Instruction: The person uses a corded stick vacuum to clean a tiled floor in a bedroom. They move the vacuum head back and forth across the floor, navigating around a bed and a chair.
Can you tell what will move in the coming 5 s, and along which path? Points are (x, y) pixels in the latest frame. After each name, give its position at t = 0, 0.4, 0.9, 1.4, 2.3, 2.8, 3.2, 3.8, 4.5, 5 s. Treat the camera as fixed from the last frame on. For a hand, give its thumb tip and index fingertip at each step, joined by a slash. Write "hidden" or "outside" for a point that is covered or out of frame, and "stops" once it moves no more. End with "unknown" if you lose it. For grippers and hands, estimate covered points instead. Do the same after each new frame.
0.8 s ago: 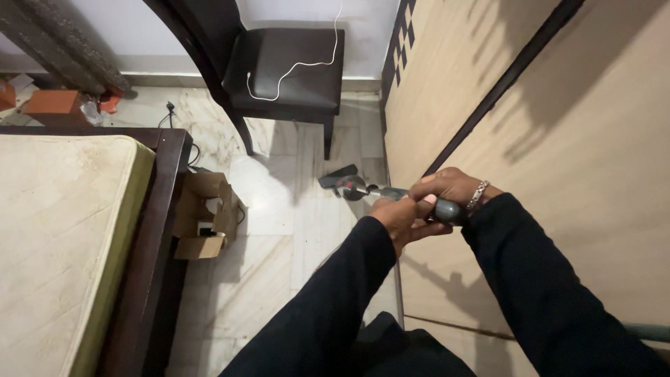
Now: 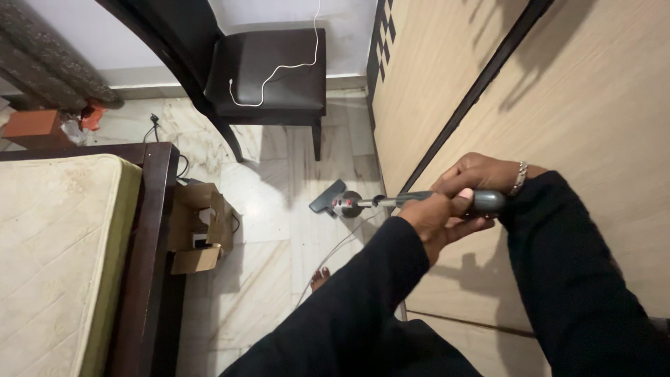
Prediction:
grey corded stick vacuum: (379, 201) (382, 204) (352, 196) (323, 188) (293, 199) (293, 200) (294, 198) (278, 204) (266, 187) (274, 178)
left hand: (469, 195)/(470, 202) (472, 191)/(471, 199) (429, 198)/(426, 193) (368, 196)/(370, 201) (308, 193)/(310, 215) (318, 201)/(325, 218) (322, 208)/(321, 224) (293, 213)/(289, 231) (277, 211)/(268, 226) (290, 209)/(282, 218)
right hand: (441, 190)/(436, 199) (440, 195)/(433, 202) (402, 193)/(397, 197) (363, 191)/(358, 200) (306, 185)/(316, 199) (303, 201)/(312, 210) (304, 200)/(311, 210) (290, 205)/(291, 216) (274, 200)/(274, 212) (281, 194)/(285, 205)

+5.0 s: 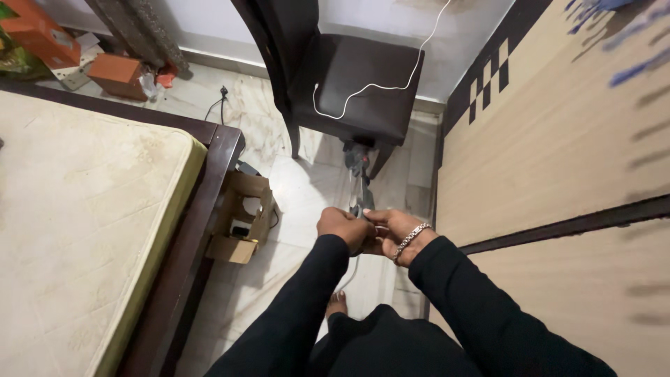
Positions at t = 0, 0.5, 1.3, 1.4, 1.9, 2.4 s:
grey corded stick vacuum: (361, 188) (374, 176) (372, 191) (371, 186) (372, 183) (355, 209)
left hand: (371, 228)/(359, 235) (380, 210)/(373, 214) (380, 244)/(374, 245) (379, 244)/(374, 246) (378, 238)/(375, 242) (356, 273)/(355, 280)
right hand: (367, 209)/(364, 220) (382, 197)/(379, 204) (368, 249)/(369, 247) (373, 246)/(368, 251) (377, 246)/(374, 249) (355, 271)/(355, 275)

